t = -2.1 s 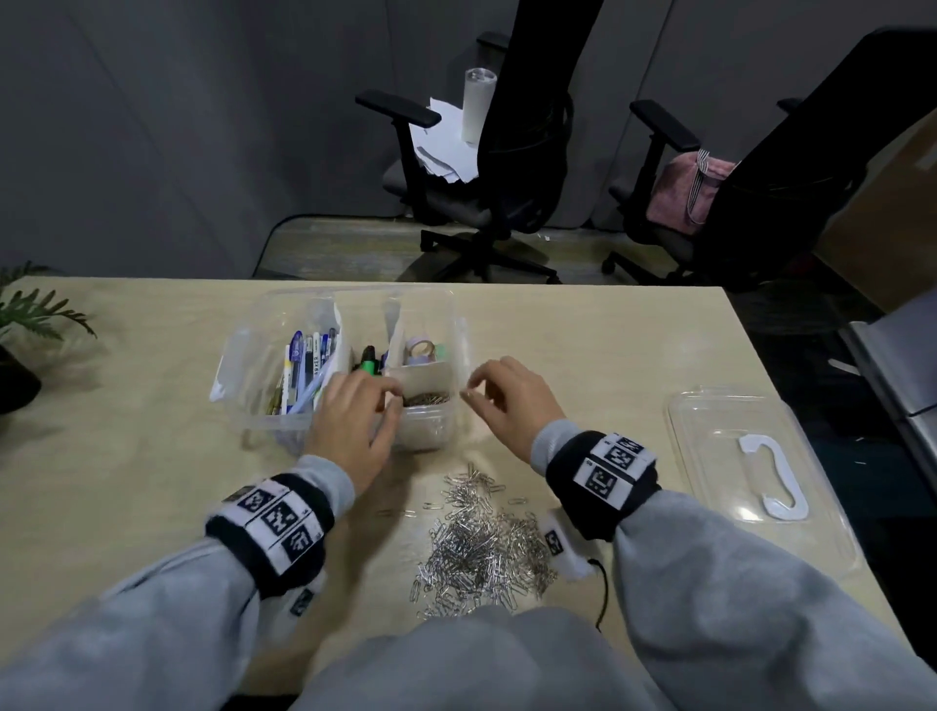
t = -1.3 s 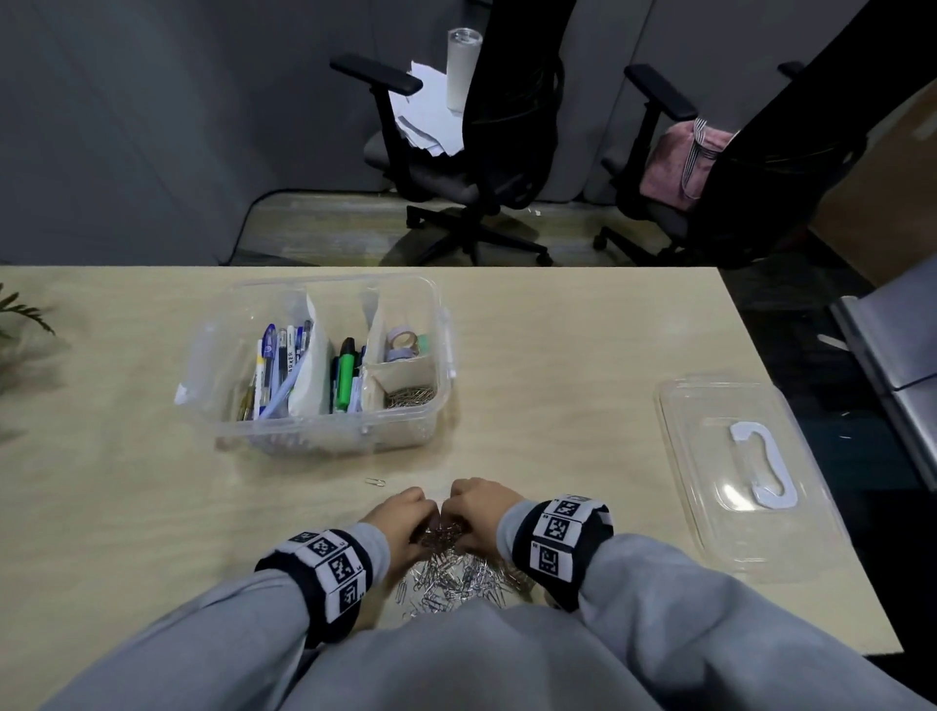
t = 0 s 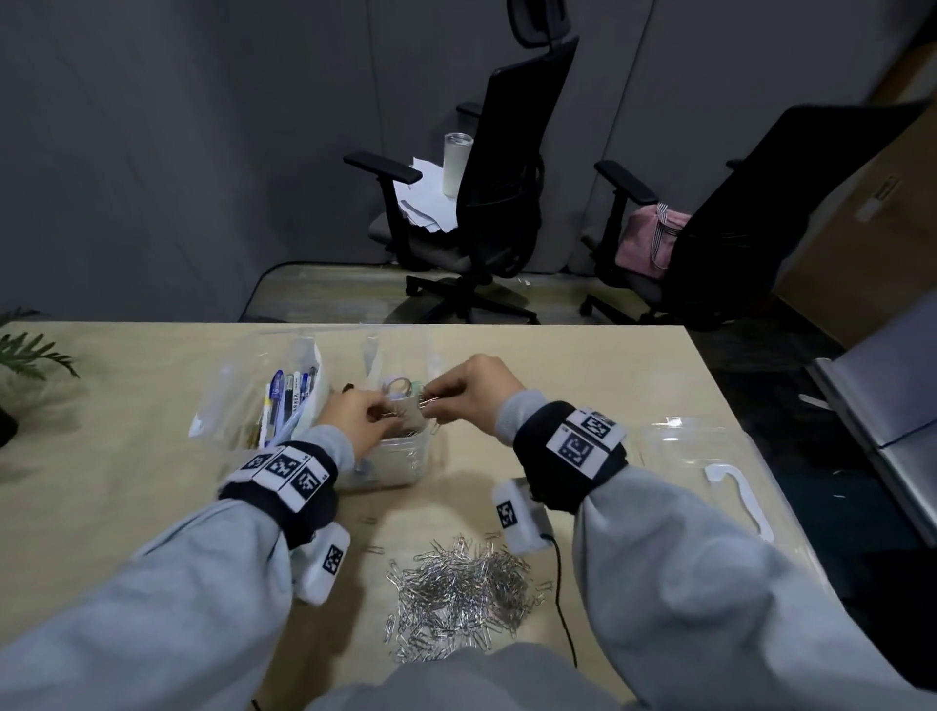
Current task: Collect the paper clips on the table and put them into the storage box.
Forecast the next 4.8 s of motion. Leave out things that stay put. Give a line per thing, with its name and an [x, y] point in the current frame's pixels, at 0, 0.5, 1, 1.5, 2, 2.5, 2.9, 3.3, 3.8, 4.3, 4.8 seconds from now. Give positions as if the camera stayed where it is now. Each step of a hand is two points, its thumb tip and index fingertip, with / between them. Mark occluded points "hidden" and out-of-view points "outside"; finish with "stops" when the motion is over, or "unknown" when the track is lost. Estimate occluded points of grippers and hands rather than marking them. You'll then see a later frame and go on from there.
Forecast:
left hand: [400, 423]/[399, 413] [401, 422]/[401, 411] [382, 419]/[401, 405] [389, 413]/[396, 408] [363, 544]/[366, 517] [397, 574]/[398, 510] [394, 565]/[402, 552] [385, 559]/[405, 565] [361, 572]/[381, 580] [351, 575]/[371, 582] [352, 562]/[376, 558]
right hand: [427, 412]/[424, 400] [405, 409]/[398, 400] [417, 407]/[404, 402] [412, 408]/[400, 402] [523, 610]/[514, 525] [493, 598]/[480, 549] [485, 595]/[468, 565] [487, 580]/[480, 579] [481, 517]/[469, 509] [405, 404]/[395, 396] [394, 411]/[383, 403]

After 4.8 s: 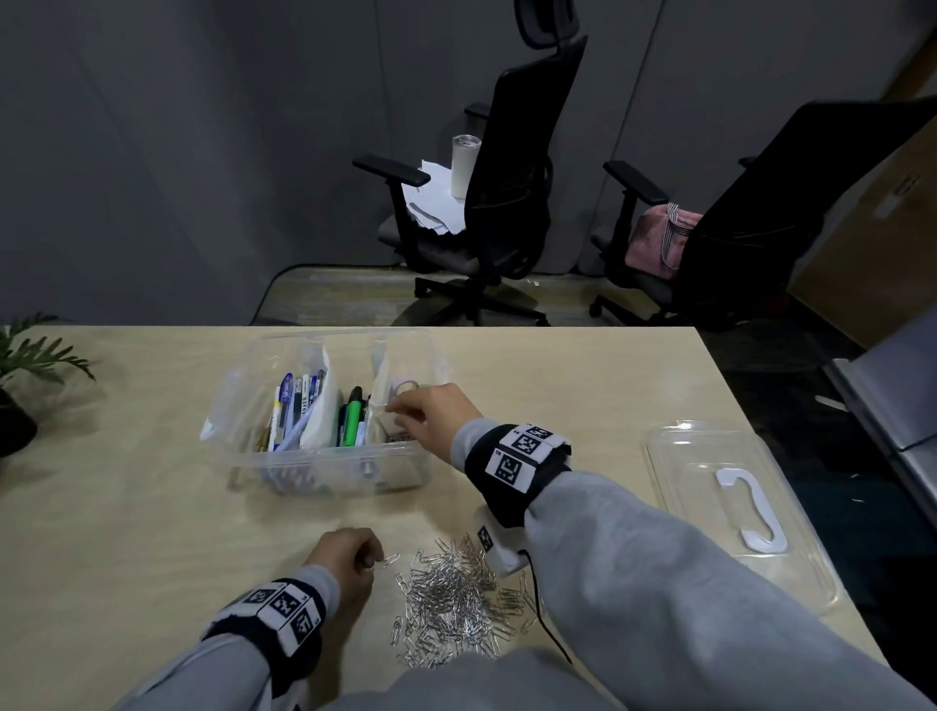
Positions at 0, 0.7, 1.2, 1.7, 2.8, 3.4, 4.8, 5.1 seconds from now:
left hand: [360, 564]/[384, 561] [393, 572]/[406, 562] [397, 573]/[405, 554] [443, 627]/[439, 566] [394, 417]/[396, 402] [397, 423]/[402, 411] [421, 703]/[407, 684] [420, 638]/[406, 625]
right hand: [400, 414]/[390, 407] [481, 620]/[446, 553] [463, 584]/[459, 572] [460, 580]/[445, 565] [425, 411]/[419, 405] [410, 405]/[413, 409] [506, 669]/[511, 666] [487, 609]/[484, 597]

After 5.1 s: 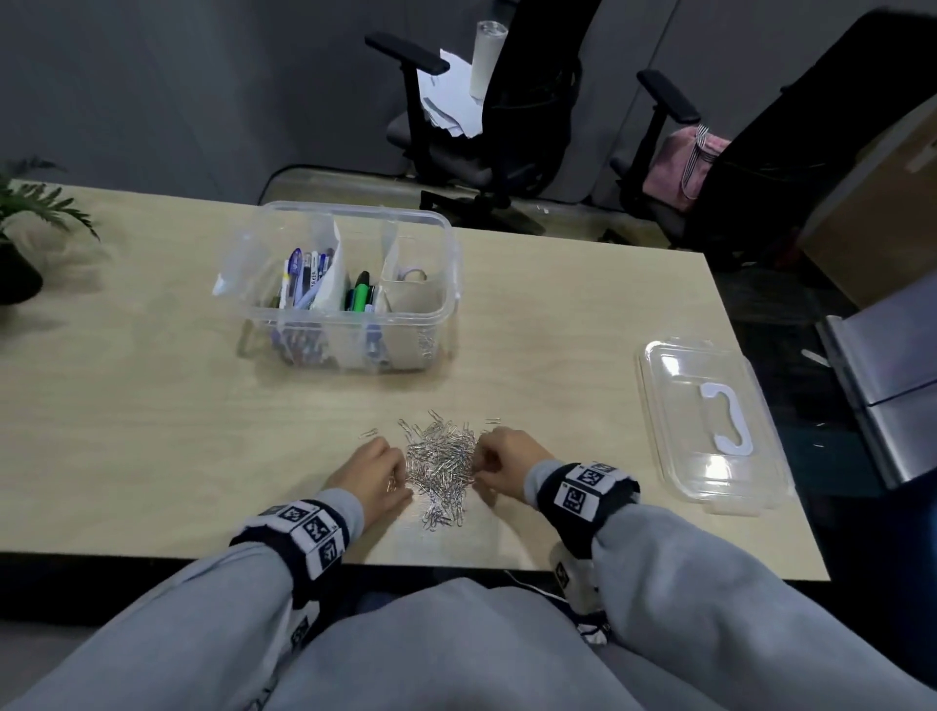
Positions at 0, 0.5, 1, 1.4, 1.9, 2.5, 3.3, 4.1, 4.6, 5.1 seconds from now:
left hand: [416, 490]/[404, 478] [433, 506]/[436, 434] [432, 462]/[437, 446] [427, 455]/[434, 446] [418, 352]/[428, 339] [411, 311]/[414, 292] [399, 304]/[415, 278] [385, 303]/[377, 307] [388, 458]/[397, 428] [375, 471]/[377, 449]
right hand: [477, 473]/[476, 464] [472, 486]/[461, 439] [466, 458]/[458, 447] [471, 454]/[471, 445] [492, 406]/[486, 399] [466, 320]/[467, 308] [420, 285]/[412, 279] [508, 427]/[518, 380] [452, 476]/[436, 411] [510, 428]/[510, 405]

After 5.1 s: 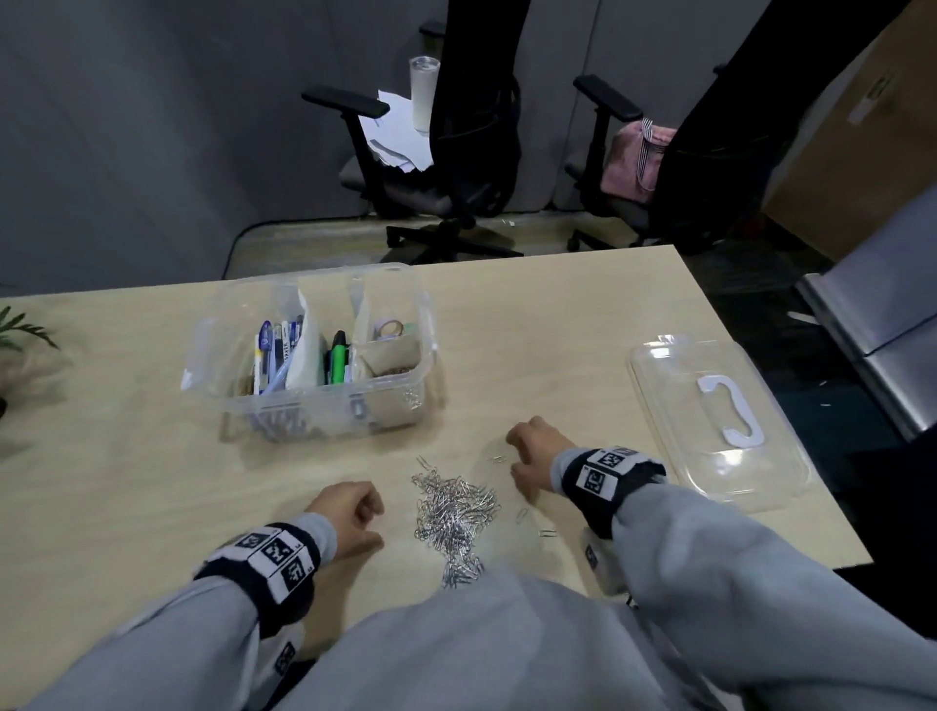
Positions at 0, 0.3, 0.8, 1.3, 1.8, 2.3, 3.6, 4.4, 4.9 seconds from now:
left hand: [381, 540]/[380, 516] [399, 566]/[396, 530] [445, 564]/[428, 541] [461, 556]/[447, 481] [444, 502]/[444, 485] [401, 404]/[401, 380] [381, 351]/[402, 346] [377, 349]/[399, 350] [371, 348]/[389, 344]
right hand: [514, 465]/[510, 439] [489, 489]/[485, 480] [494, 519]/[486, 517] [462, 559]/[452, 478] [465, 490]/[457, 488] [459, 397]/[456, 388] [442, 457]/[453, 404] [467, 517]/[468, 519] [458, 471]/[452, 474]

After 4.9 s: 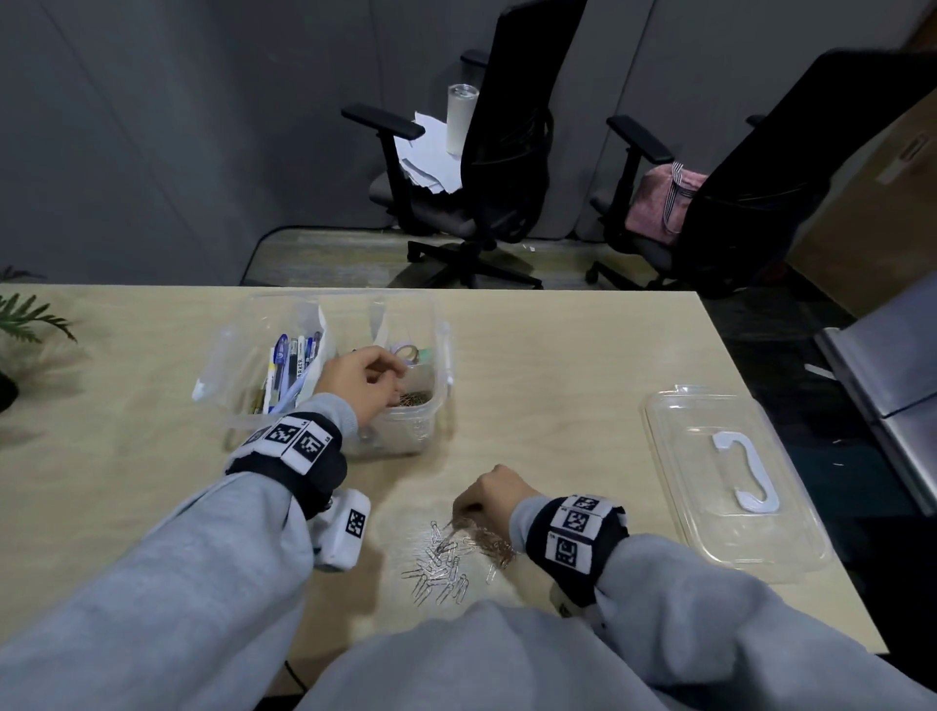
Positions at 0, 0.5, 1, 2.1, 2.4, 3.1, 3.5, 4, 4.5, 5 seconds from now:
pile of silver paper clips: [457, 554] [459, 555] [459, 555] [454, 553] [448, 555] [442, 572] [448, 566] stops
left hand: [386, 375]/[405, 374] [379, 345]/[406, 359] [388, 357]/[403, 364] [440, 591]/[454, 505] [436, 581]/[442, 513] [432, 564]/[426, 557] [438, 472]/[434, 469] [400, 382]/[396, 378] [393, 373]/[395, 380] [393, 373]/[396, 376]
right hand: [461, 509]/[454, 511] [405, 378]/[392, 371] [481, 489]/[479, 439] [484, 568]/[462, 495] [474, 585]/[449, 516] [466, 575]/[459, 570] [472, 493]/[465, 488] [401, 376]/[404, 376] [493, 461]/[495, 440] [442, 479]/[427, 442]

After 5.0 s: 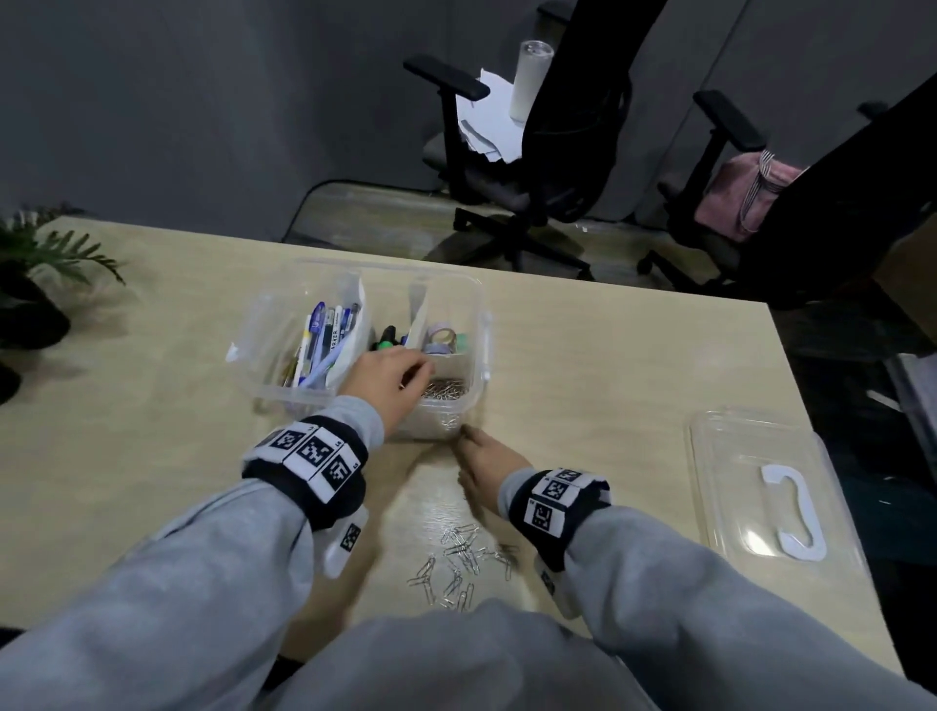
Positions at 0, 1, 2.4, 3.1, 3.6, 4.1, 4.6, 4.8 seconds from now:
pile of silver paper clips: [458, 561] [447, 572] [452, 581] [452, 581] [452, 581] [443, 577] [444, 578] [449, 574]
left hand: [429, 362]/[431, 364] [441, 596]/[445, 522] [427, 537]/[432, 537] [420, 368]/[433, 362] [412, 580]/[407, 511] [430, 619]/[430, 530] [436, 582]/[443, 555] [439, 580]/[449, 551]
right hand: [465, 472]/[454, 431] [470, 572]/[457, 547] [488, 491]/[484, 479] [488, 401]/[485, 385] [514, 632]/[510, 604] [466, 613]/[474, 508] [460, 568]/[456, 548] [474, 600]/[468, 553]

